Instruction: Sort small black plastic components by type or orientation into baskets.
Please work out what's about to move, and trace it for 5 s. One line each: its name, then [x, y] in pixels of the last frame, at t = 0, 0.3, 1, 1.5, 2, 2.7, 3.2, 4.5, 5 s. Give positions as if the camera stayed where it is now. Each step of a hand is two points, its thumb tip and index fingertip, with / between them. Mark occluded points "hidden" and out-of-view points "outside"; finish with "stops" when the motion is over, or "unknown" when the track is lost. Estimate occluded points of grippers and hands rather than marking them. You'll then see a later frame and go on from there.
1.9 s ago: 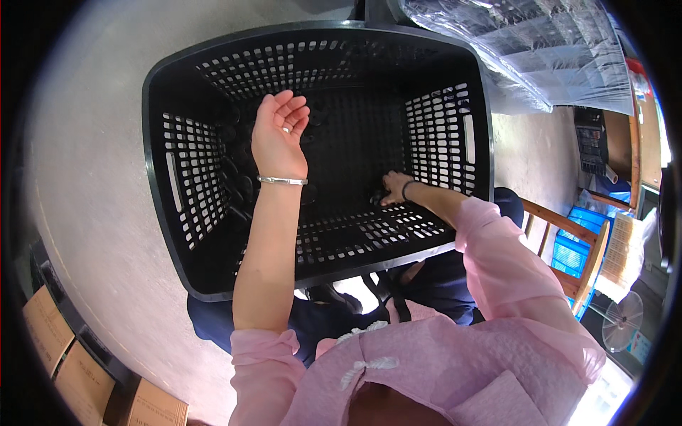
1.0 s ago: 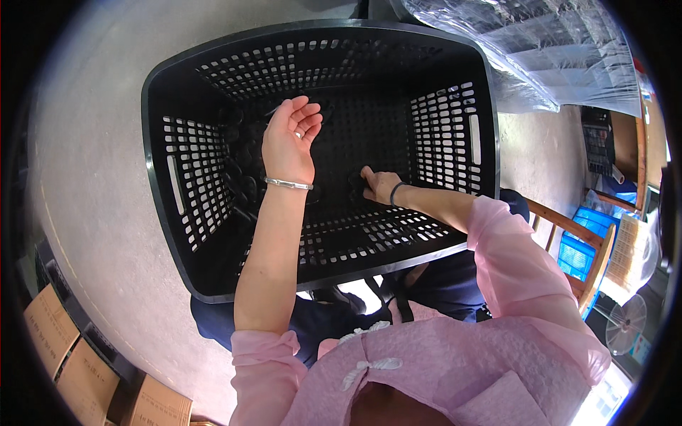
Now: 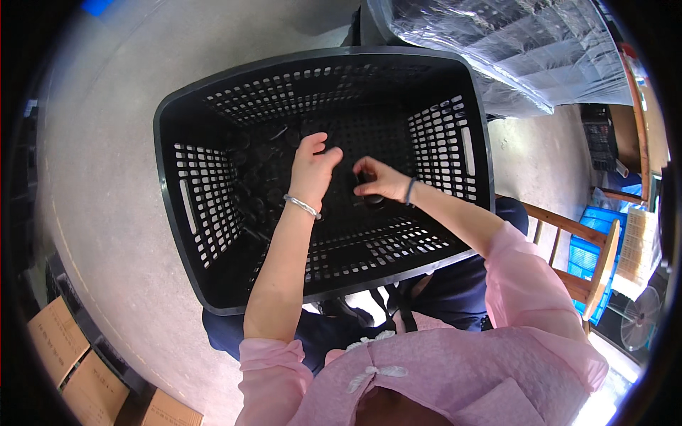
black plastic caster housing: [365, 179] [370, 166] [356, 199] [368, 215] [352, 200] [359, 202] [363, 158] [411, 164] hidden
black plastic caster housing: [373, 199] [395, 201] [381, 154] [392, 172] [395, 169] [392, 173] [394, 155] [429, 158] hidden
left hand: [338, 145]/[326, 135] [371, 165]/[369, 146] [361, 157]/[381, 170] [385, 174]/[397, 177] [364, 157]/[373, 172] [366, 160]/[383, 174] [355, 168]/[352, 141] [349, 152]/[351, 147] [359, 162]/[360, 162]
right hand: [355, 194]/[354, 174] [376, 188]/[371, 139] [402, 184]/[395, 179] [400, 147]/[391, 155] [403, 173]/[407, 153] [402, 176]/[392, 151] [399, 153]/[386, 155] [446, 148]/[390, 161] unknown

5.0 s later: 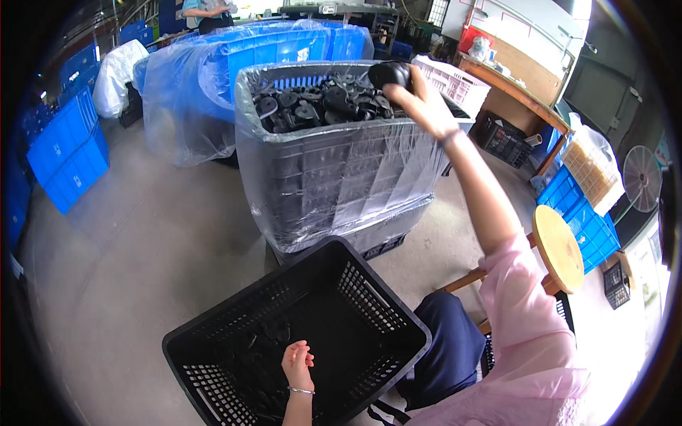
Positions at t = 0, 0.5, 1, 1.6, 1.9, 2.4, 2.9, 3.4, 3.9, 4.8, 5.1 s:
black plastic caster housing: hidden hidden [284, 348] [289, 325] [287, 319] [323, 334] [306, 330] [312, 332] [312, 334] hidden hidden
left hand: [302, 342]/[303, 341] [365, 375]/[362, 367] [368, 379]/[366, 366] [345, 363]/[336, 358] [294, 341]/[277, 334] [324, 350]/[311, 326] [302, 341]/[313, 336] [313, 344]/[311, 336] [316, 347]/[307, 339] [343, 352]/[344, 360] [370, 379]/[372, 379]
right hand: [385, 89]/[398, 72] [273, 349]/[251, 328] [293, 356]/[271, 337] [298, 334]/[290, 332] [279, 302]/[274, 312] [317, 312]/[305, 326] [322, 317]/[314, 324] [321, 325]/[312, 323] [324, 333]/[309, 325] [329, 156]/[324, 133] [298, 358]/[272, 349]

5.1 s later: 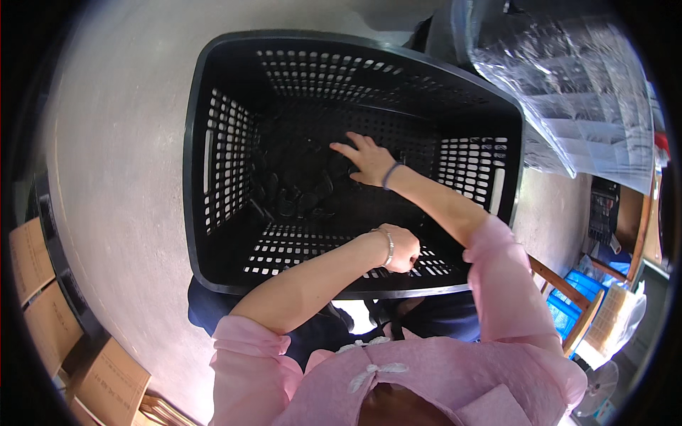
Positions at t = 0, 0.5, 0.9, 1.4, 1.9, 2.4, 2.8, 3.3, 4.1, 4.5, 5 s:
black plastic caster housing: [341, 167] [385, 138] [461, 177] [406, 180] [396, 210] [405, 175] [363, 176] [351, 167] hidden hidden hidden
black plastic caster housing: hidden hidden hidden hidden hidden hidden hidden [397, 162] [428, 172] stops
left hand: [407, 267]/[404, 266] [411, 217]/[395, 225] [406, 184]/[405, 169] [420, 191]/[415, 164] [408, 176]/[402, 187] [378, 157]/[382, 153] [367, 148]/[368, 144] [354, 124]/[358, 124] [400, 168]/[404, 154] [414, 176]/[418, 158] [411, 176]/[418, 155]
right hand: [351, 176]/[334, 146] [405, 129]/[371, 135] [490, 176]/[445, 157] [410, 207]/[412, 186] [396, 224]/[408, 203] [424, 193]/[410, 180] [406, 180]/[407, 163] [398, 164]/[393, 154] [444, 175]/[426, 174] [438, 187]/[420, 185] [454, 185]/[424, 174]

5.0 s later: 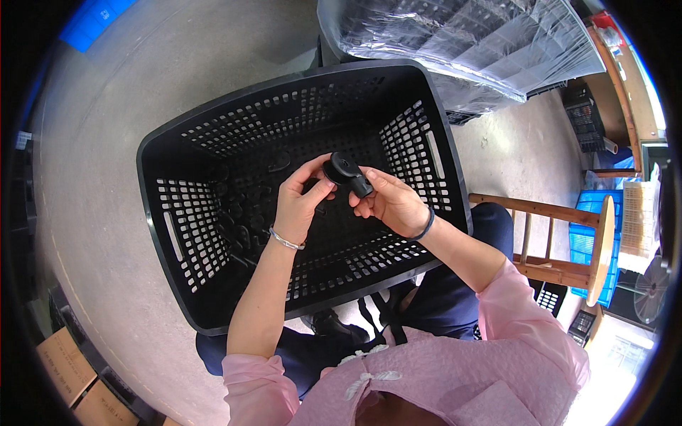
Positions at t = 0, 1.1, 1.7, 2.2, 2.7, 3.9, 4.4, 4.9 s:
black plastic caster housing: hidden [333, 218] [336, 221] [325, 206] [315, 194] hidden hidden hidden
black plastic caster housing: [346, 174] [351, 177] [358, 184] [336, 195] [353, 158] hidden hidden hidden
left hand: [332, 179]/[333, 157] [347, 188]/[347, 187] [348, 196]/[354, 191] [312, 172]/[321, 176] [285, 167]/[312, 161] [303, 181]/[302, 167] [214, 164]/[203, 157] [258, 152]/[258, 143]
right hand: [374, 168]/[346, 172] [374, 146]/[357, 152] [379, 143]/[362, 150] [341, 216]/[338, 187] [361, 175]/[355, 145] unknown

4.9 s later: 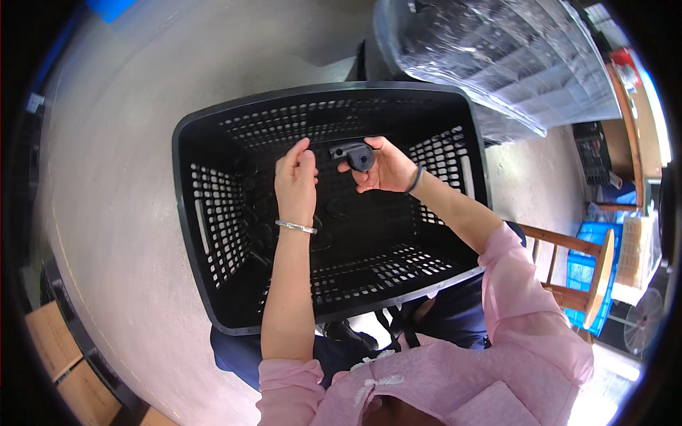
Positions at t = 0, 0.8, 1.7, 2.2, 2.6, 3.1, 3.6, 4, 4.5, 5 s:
black plastic caster housing: [355, 155] [383, 168] [379, 165] [379, 171] [286, 148] [299, 165] [320, 176] [312, 178] [320, 178] [333, 185]
black plastic caster housing: hidden hidden hidden hidden [333, 203] [353, 169] [363, 148] [379, 151] [370, 159] [375, 160]
left hand: [309, 151]/[307, 142] [375, 188]/[379, 180] [386, 187]/[377, 171] [388, 194]/[373, 171] [299, 157]/[307, 126] [329, 160]/[317, 159] [352, 170]/[354, 163] [339, 172]/[344, 159] [348, 165]/[358, 165] [370, 180]/[369, 175]
right hand: [367, 138]/[343, 165] [373, 121]/[366, 148] [376, 139]/[360, 144] [380, 134]/[361, 143] [334, 214]/[330, 190] [353, 170]/[353, 162] [352, 138]/[356, 139] [374, 113]/[358, 123] [387, 118]/[371, 117] [382, 132]/[373, 141]

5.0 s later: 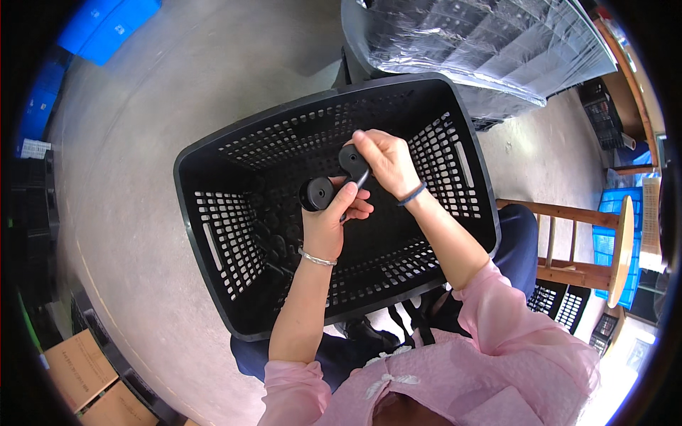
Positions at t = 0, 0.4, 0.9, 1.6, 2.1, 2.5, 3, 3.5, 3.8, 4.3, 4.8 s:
black plastic caster housing: [318, 195] [317, 198] [309, 196] [313, 210] [328, 213] [322, 198] hidden hidden hidden hidden hidden
black plastic caster housing: [355, 164] [356, 164] [351, 169] [340, 166] [350, 169] [330, 197] hidden hidden hidden hidden hidden
left hand: [351, 185]/[352, 180] [348, 184]/[348, 182] [335, 183]/[345, 187] [340, 189]/[325, 175] [341, 191]/[328, 174] [342, 203]/[318, 177] [358, 196]/[347, 171] [418, 251]/[418, 239] [437, 229]/[438, 206] [410, 242]/[416, 220] [404, 244]/[404, 232]
right hand: [356, 136]/[353, 145] [341, 171]/[341, 145] [392, 122]/[377, 127] [370, 145]/[346, 143] [371, 153]/[351, 141] [321, 214]/[312, 183] unknown

